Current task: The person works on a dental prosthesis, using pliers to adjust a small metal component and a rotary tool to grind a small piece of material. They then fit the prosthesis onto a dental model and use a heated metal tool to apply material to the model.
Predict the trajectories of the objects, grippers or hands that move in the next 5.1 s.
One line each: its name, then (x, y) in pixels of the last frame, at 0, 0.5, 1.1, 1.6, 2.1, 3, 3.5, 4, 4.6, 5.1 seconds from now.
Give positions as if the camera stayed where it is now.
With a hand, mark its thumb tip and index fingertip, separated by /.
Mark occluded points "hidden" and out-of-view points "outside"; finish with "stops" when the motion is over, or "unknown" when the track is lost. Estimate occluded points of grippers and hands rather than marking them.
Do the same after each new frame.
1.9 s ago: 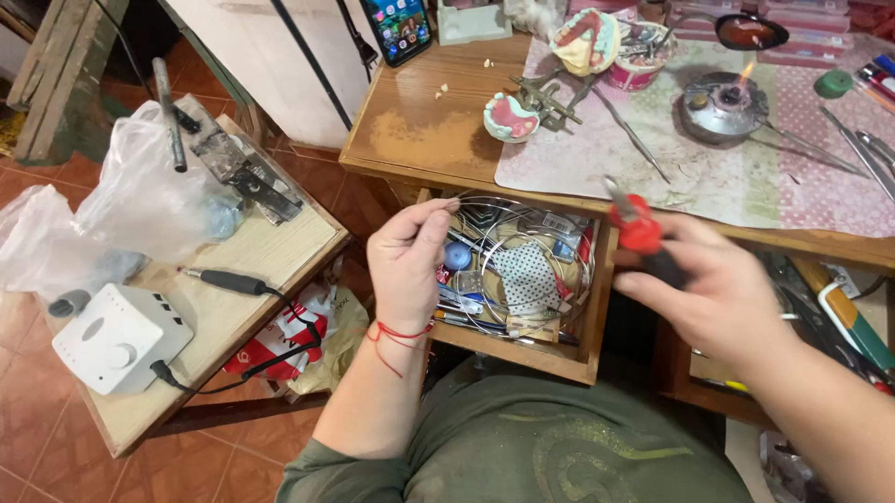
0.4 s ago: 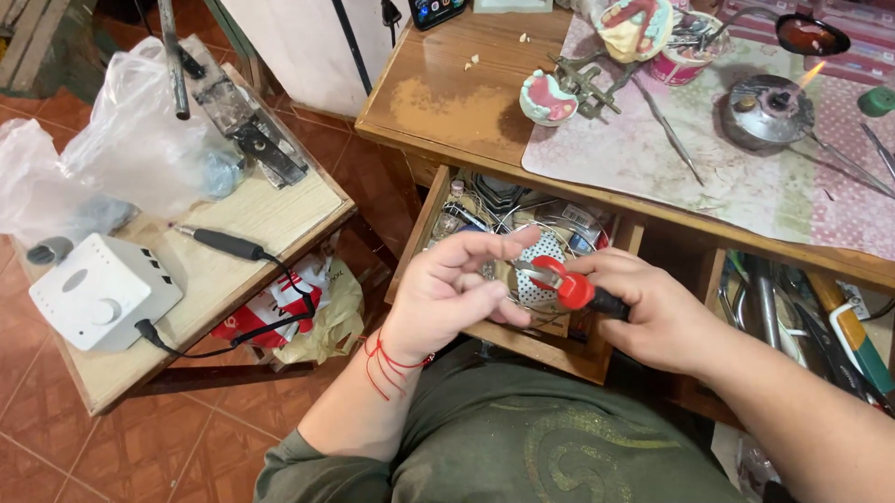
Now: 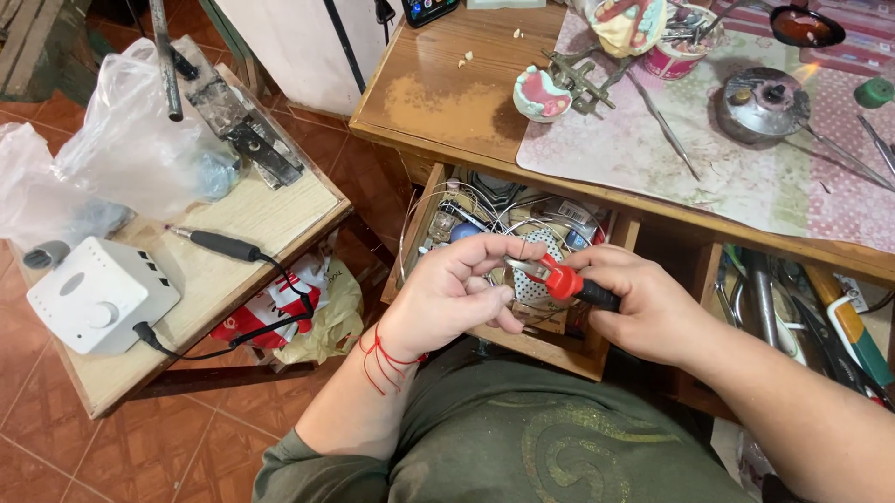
red-handled wire cutters: (561, 281) (560, 279) (559, 279) (561, 280) (558, 280) (607, 236) (698, 284) (856, 367) (848, 315) hidden
coil of steel wire: (487, 251) (490, 248) (489, 247) (488, 249) (483, 254) (470, 223) (526, 251) (565, 264) hidden hidden
wooden drawer of assorted supplies: (510, 277) (510, 277) (510, 277) (510, 277) (510, 277) (510, 277) (510, 277) (535, 263) (504, 230) (510, 214)
wooden drawer of hand tools: (794, 328) (794, 328) (794, 328) (794, 328) (794, 328) (794, 328) (794, 328) (794, 328) (846, 314) (799, 290)
left hand: (510, 296)/(535, 252) (505, 299)/(535, 252) (503, 301)/(534, 252) (503, 302)/(533, 253) (500, 304)/(530, 254) (497, 280)/(512, 281) (541, 320)/(554, 312) (515, 326)/(499, 330) (484, 306)/(476, 308) (531, 232)/(527, 236)
right hand: (595, 312)/(571, 304) (598, 308)/(572, 307) (596, 310)/(569, 309) (595, 308)/(570, 308) (590, 307)/(569, 303) (598, 236)/(590, 237) unknown

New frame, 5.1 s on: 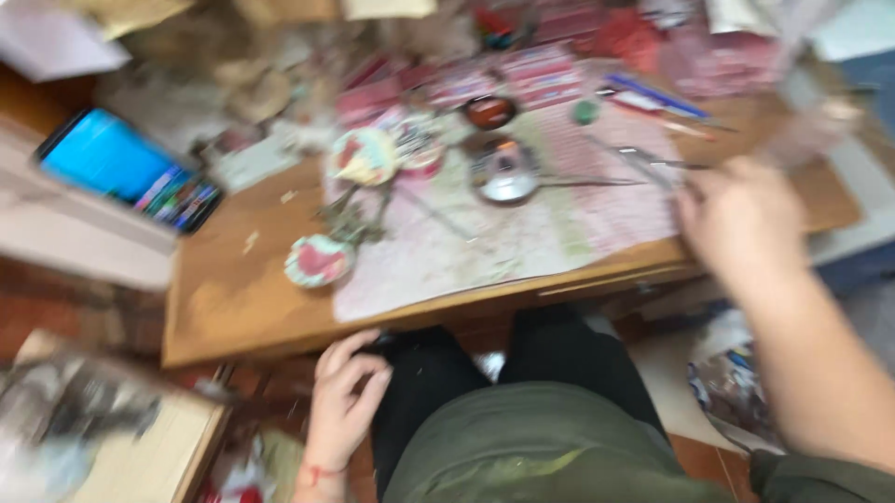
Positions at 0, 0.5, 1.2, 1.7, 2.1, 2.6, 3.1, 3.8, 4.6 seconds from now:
steel pliers: (660, 161) (561, 232) (350, 386) (372, 386) (376, 417) (366, 431) (364, 435) (396, 440) (395, 448)
short piece of wire: hidden (337, 374) (324, 429) (351, 426) (321, 428) (327, 436) (329, 442) hidden hidden
left hand: (384, 374)/(385, 377) (333, 378)/(336, 367) (299, 467)/(309, 453) (352, 439)/(335, 424) (323, 437)/(316, 438) (325, 455)/(310, 460) (326, 459)/(312, 465) (358, 474)/(350, 471) (365, 476)/(356, 474)

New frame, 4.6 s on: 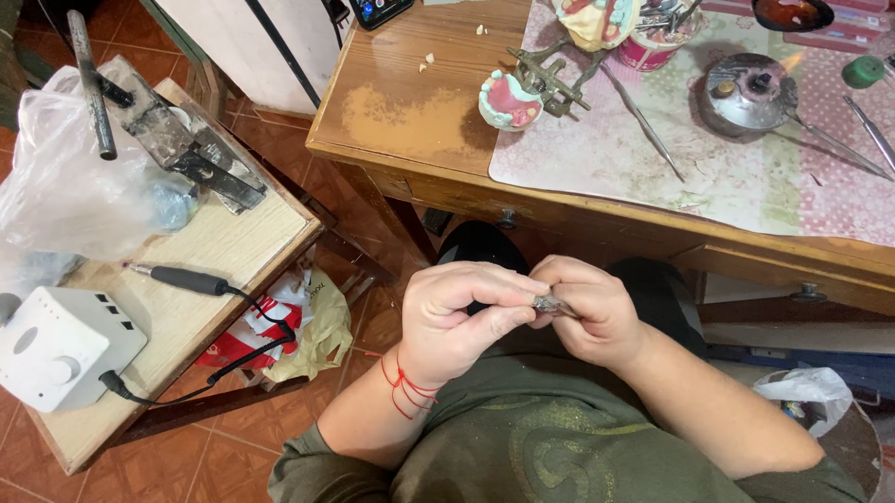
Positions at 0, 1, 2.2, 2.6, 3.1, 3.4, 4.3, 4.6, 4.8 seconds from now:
steel pliers: (557, 306) (558, 310) (560, 306) (559, 307) (526, 259) (511, 255) (507, 253) (501, 231) (539, 239)
short piece of wire: hidden hidden hidden hidden hidden hidden (481, 260) (466, 262) (449, 264)
left hand: (542, 312)/(538, 305) (542, 315)/(535, 310) (549, 328)/(544, 317) (548, 324)/(543, 316) (479, 278)/(477, 273) (457, 281)/(455, 273) (473, 258)/(479, 267) (434, 259)/(437, 253) (442, 266)/(432, 266)
right hand: (535, 291)/(537, 322) (534, 296)/(541, 328) (546, 287)/(541, 308) (553, 286)/(545, 316) (569, 265)/(554, 279) (548, 250)/(559, 268) (531, 238)/(557, 269) (535, 263)/(496, 234) (502, 273)/(494, 248)

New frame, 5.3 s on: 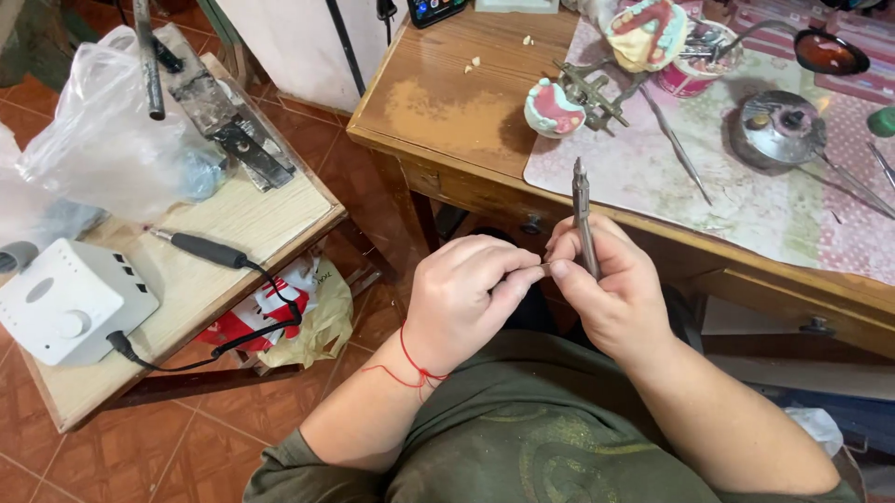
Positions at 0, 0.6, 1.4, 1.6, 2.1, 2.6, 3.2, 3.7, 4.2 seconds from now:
steel pliers: (583, 218) (572, 285) (577, 288) (580, 289) (584, 311) (594, 280) (606, 279) (645, 274) (640, 273)
short piece of wire: (545, 264) (545, 277) (550, 283) (550, 283) (553, 307) (553, 265) (555, 270) (588, 294) (580, 286)
left hand: (532, 260)/(536, 263) (540, 273)/(541, 273) (546, 281)/(547, 284) (546, 280)/(549, 279) (550, 296)/(557, 302) (557, 293)/(546, 270) (547, 275)/(551, 268) (586, 306)/(581, 297) (565, 289)/(565, 289)
right hand: (551, 261)/(551, 263) (579, 283)/(564, 289) (591, 277)/(578, 296) (598, 275)/(588, 297) (607, 305)/(602, 334) (650, 271)/(657, 302) (644, 282)/(656, 288) (599, 291)/(597, 281) (590, 297)/(589, 281)

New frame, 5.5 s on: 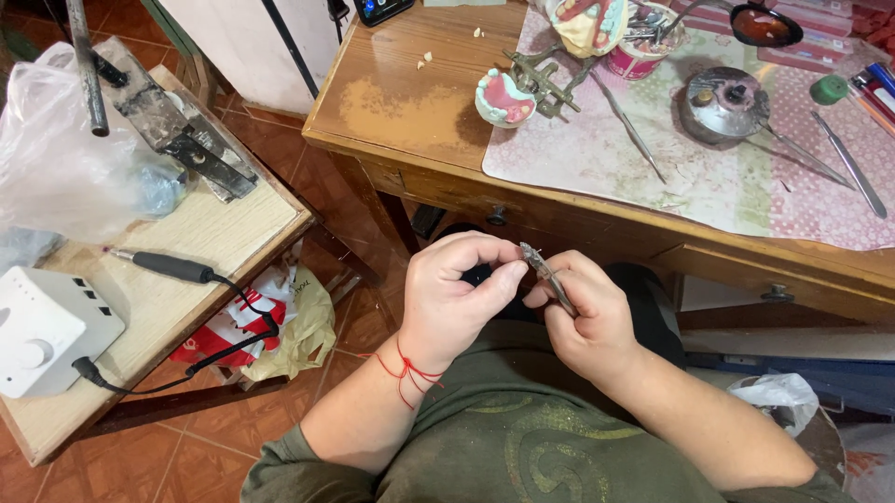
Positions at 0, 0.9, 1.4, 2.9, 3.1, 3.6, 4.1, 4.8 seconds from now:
steel pliers: (548, 278) (546, 287) (540, 285) (579, 250) (577, 251) (533, 293) (532, 295) (544, 311)
short piece of wire: (531, 256) (524, 269) (520, 268) (542, 282) (540, 281) (499, 272) (503, 279) (518, 296)
left hand: (519, 260)/(520, 257) (521, 278)/(517, 269) (509, 269)/(506, 267) (538, 289)/(536, 283) (533, 283)/(533, 283) (492, 275)/(489, 280) (496, 281)/(489, 289) (509, 297)/(504, 304)
right hand: (557, 296)/(528, 299) (552, 299)/(525, 309) (536, 305)/(509, 292) (555, 272)/(549, 275) (549, 273)/(545, 272) (533, 304)/(510, 302) (538, 299)/(515, 309) (541, 319)/(525, 344)

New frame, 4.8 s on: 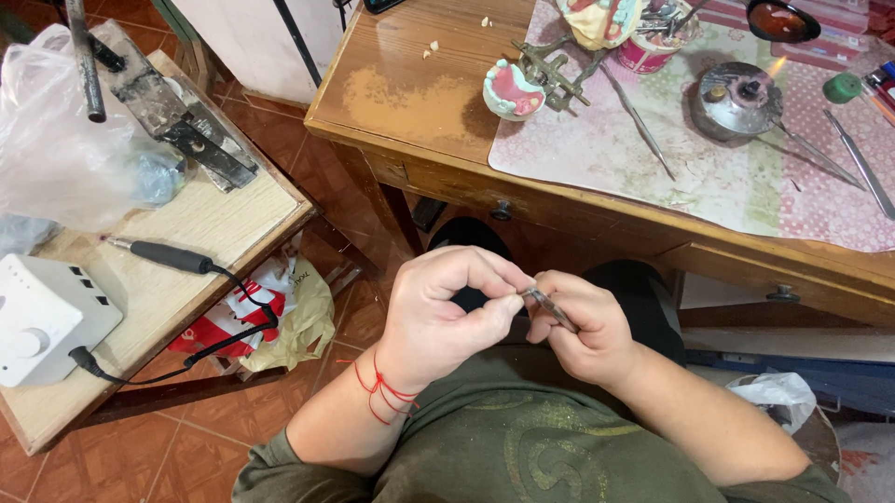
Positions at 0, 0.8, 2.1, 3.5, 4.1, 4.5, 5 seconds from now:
steel pliers: (551, 307) (564, 362) (573, 296) (585, 313) (585, 318) (582, 317) (563, 303)
short piece of wire: (526, 292) (560, 355) (564, 313) (576, 334) (578, 339) (572, 332) (555, 299)
left hand: (519, 294)/(514, 301) (555, 348)/(543, 351) (561, 311)/(558, 325) (575, 327)/(572, 338) (578, 335)/(572, 338) (569, 331)/(566, 335) (547, 304)/(549, 309)
right hand: (547, 316)/(531, 341) (558, 392)/(590, 398) (543, 296)/(535, 268) (545, 304)/(546, 281) (553, 309)/(549, 296) (560, 302)/(551, 307) (553, 308)/(531, 301)

